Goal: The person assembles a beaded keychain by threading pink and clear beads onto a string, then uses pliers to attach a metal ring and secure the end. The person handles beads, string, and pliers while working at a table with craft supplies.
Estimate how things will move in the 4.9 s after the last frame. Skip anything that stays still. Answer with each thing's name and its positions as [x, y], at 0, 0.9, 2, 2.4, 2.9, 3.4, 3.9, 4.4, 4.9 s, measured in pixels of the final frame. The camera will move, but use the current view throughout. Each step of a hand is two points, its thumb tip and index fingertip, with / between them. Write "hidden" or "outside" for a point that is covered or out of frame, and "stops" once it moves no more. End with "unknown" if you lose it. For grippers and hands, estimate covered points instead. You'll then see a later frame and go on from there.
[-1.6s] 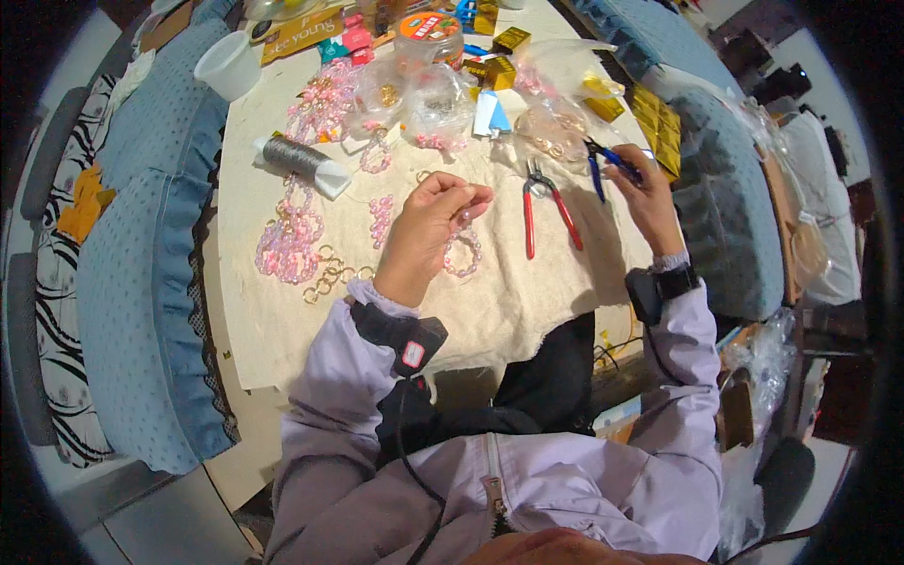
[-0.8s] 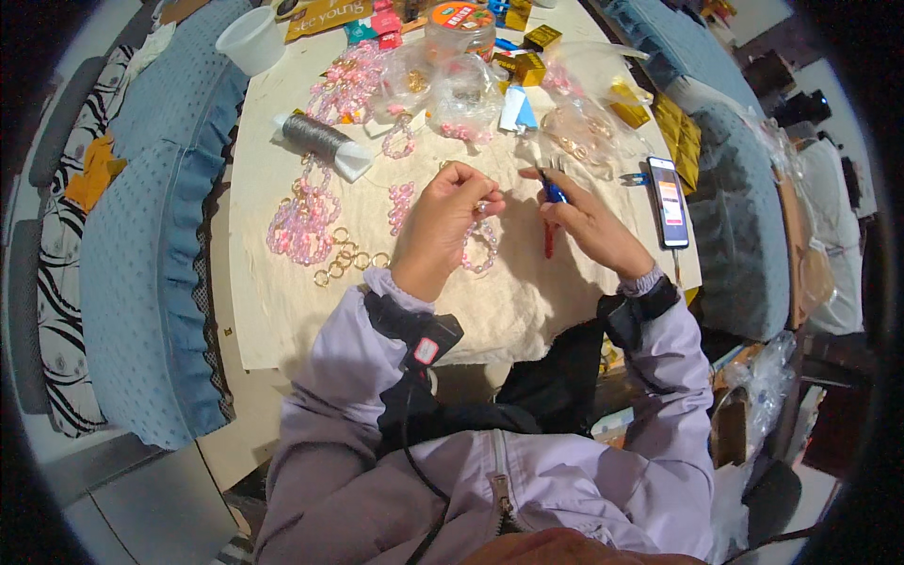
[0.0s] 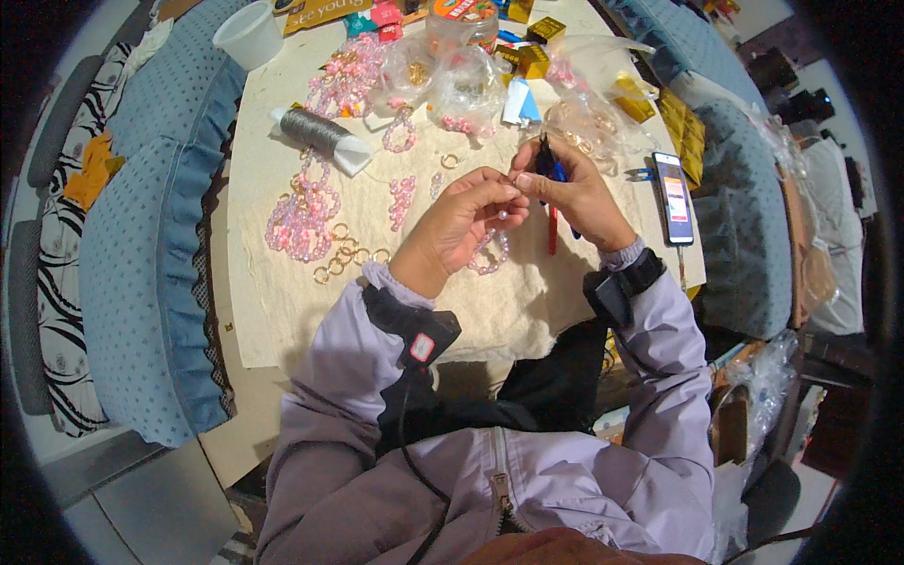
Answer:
blue-handled cutting pliers: [549, 167] [551, 202] [558, 202] [544, 188] [544, 190] [545, 194] [547, 195] [549, 194] [606, 170]
left hand: [506, 187]/[507, 187] [489, 174]/[494, 174] [489, 175]/[492, 176] [488, 172]/[492, 175] [490, 174]/[495, 178] [496, 179]/[499, 185] stops
right hand: [521, 179]/[517, 166] [518, 202]/[523, 183] [536, 219]/[551, 192] [526, 211]/[536, 178] [530, 214]/[534, 182] [531, 216]/[531, 199] [532, 218]/[535, 198] [535, 214]/[542, 198] [595, 184]/[615, 158]

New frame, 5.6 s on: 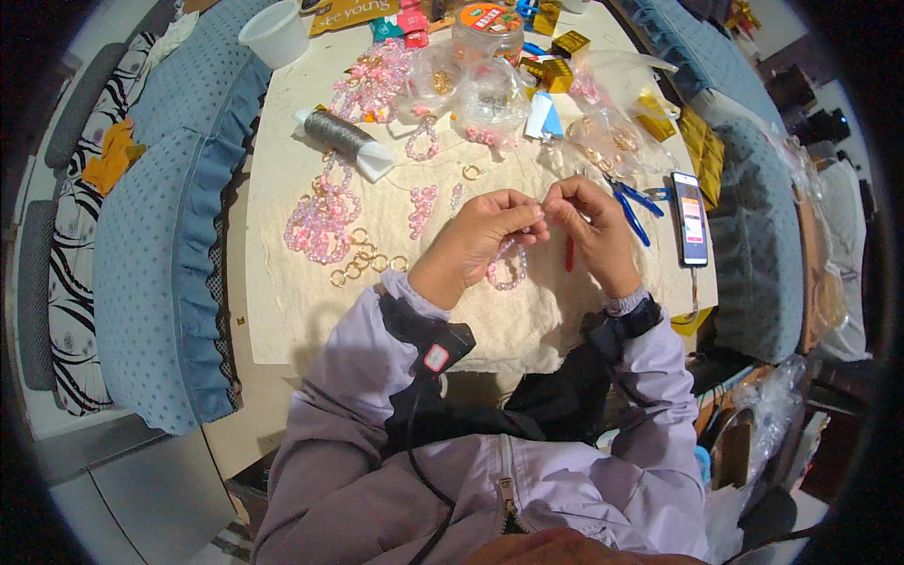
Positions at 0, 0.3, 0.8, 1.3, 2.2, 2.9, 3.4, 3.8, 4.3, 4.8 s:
pink and clear beaded loop: [507, 263] [503, 253] [499, 243] [499, 231] [500, 223] stops
left hand: [533, 208]/[539, 211] [522, 196]/[526, 197] [508, 185]/[510, 188] [469, 176]/[469, 164] [456, 146]/[448, 145] [466, 158]/[452, 152] [472, 162]/[457, 152] [479, 164]/[472, 145] [480, 167]/[482, 164] [482, 167]/[485, 168]
right hand: [549, 204]/[549, 201] [544, 180]/[540, 182] [522, 179]/[516, 178] [515, 172]/[509, 175] [496, 160]/[491, 166] [485, 166]/[479, 170] [487, 165]/[484, 169] [494, 163]/[496, 154] [494, 168]/[493, 159] [497, 167]/[492, 152]

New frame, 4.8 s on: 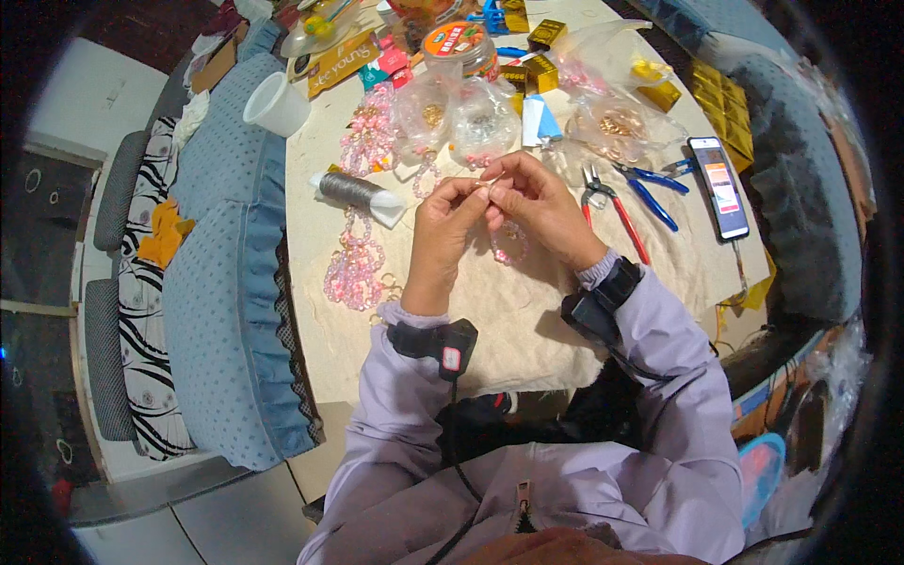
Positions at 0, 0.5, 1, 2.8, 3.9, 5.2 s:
pink and clear beaded loop: [507, 240] [509, 245] [506, 248] [498, 240] [492, 243] [512, 222]
left hand: [482, 192]/[487, 191] [486, 194]/[483, 189] [494, 198]/[492, 200] [488, 200]/[497, 180] [492, 197]/[477, 184] [481, 168]/[476, 166]
right hand: [492, 190]/[487, 175] [495, 190]/[492, 187] [499, 188]/[497, 189] [511, 170]/[504, 174] [500, 185]/[495, 180] [503, 184]/[502, 183]

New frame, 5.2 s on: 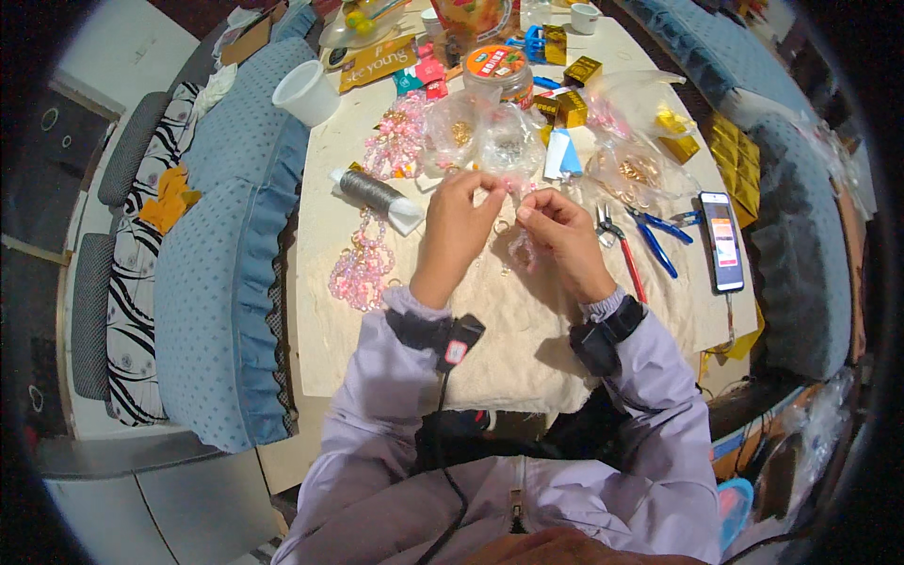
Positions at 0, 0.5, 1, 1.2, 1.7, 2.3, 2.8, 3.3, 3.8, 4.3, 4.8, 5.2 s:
left hand: [502, 191]/[497, 189] [502, 145]/[503, 146] [507, 143]/[504, 147] [504, 142]/[501, 147] [503, 141]/[500, 143] [494, 190]/[496, 190] [495, 194]/[497, 194] [500, 199]/[506, 200] stops
right hand: [522, 211]/[521, 210] [535, 197]/[533, 197] [533, 196]/[529, 197] [532, 193]/[529, 196] [529, 196]/[526, 197] [514, 211]/[514, 214] stops

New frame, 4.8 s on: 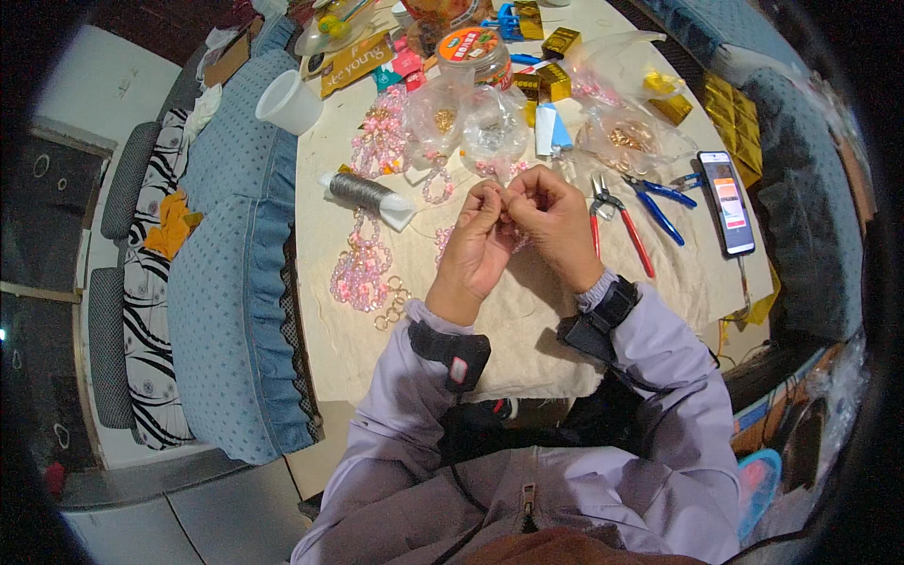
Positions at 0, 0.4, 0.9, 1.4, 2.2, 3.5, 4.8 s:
pink and clear beaded loop: [518, 237] [519, 238] [523, 237] [531, 235] [550, 212] [573, 202] [534, 224]
left hand: [488, 191]/[494, 188] [487, 188]/[492, 185] [493, 191]/[494, 184] [487, 191]/[488, 183] [474, 208]/[486, 192] [532, 195]/[528, 190] [496, 180]/[507, 179]
right hand: [506, 196]/[512, 200] [505, 196]/[510, 198] [511, 193]/[510, 195] [526, 182]/[521, 184] [565, 153]/[558, 159] [576, 143]/[570, 144] [523, 182]/[525, 180]

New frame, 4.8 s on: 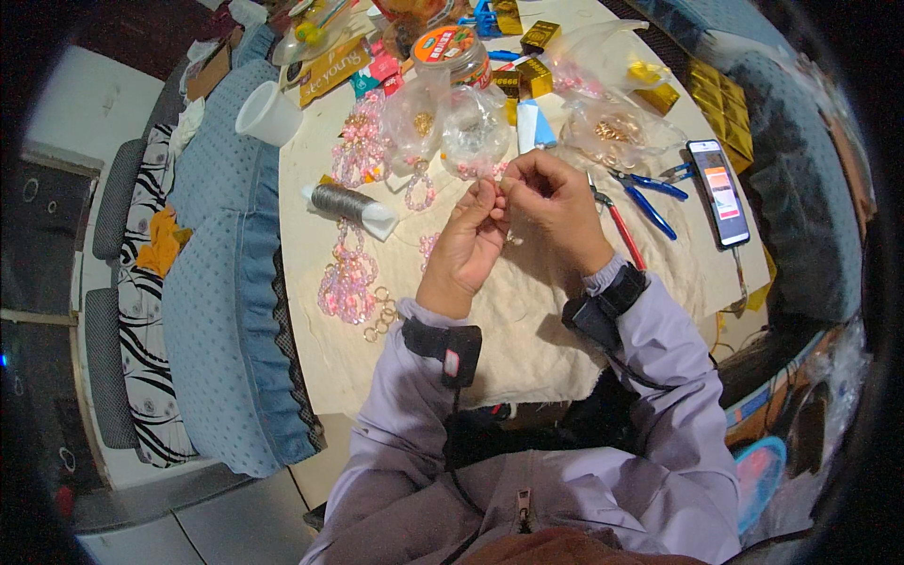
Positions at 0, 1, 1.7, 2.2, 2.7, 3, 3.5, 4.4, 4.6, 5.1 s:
left hand: [478, 183]/[490, 182] [482, 189]/[488, 185] [487, 184]/[488, 180] [492, 182]/[493, 180] [491, 184]/[490, 176] stops

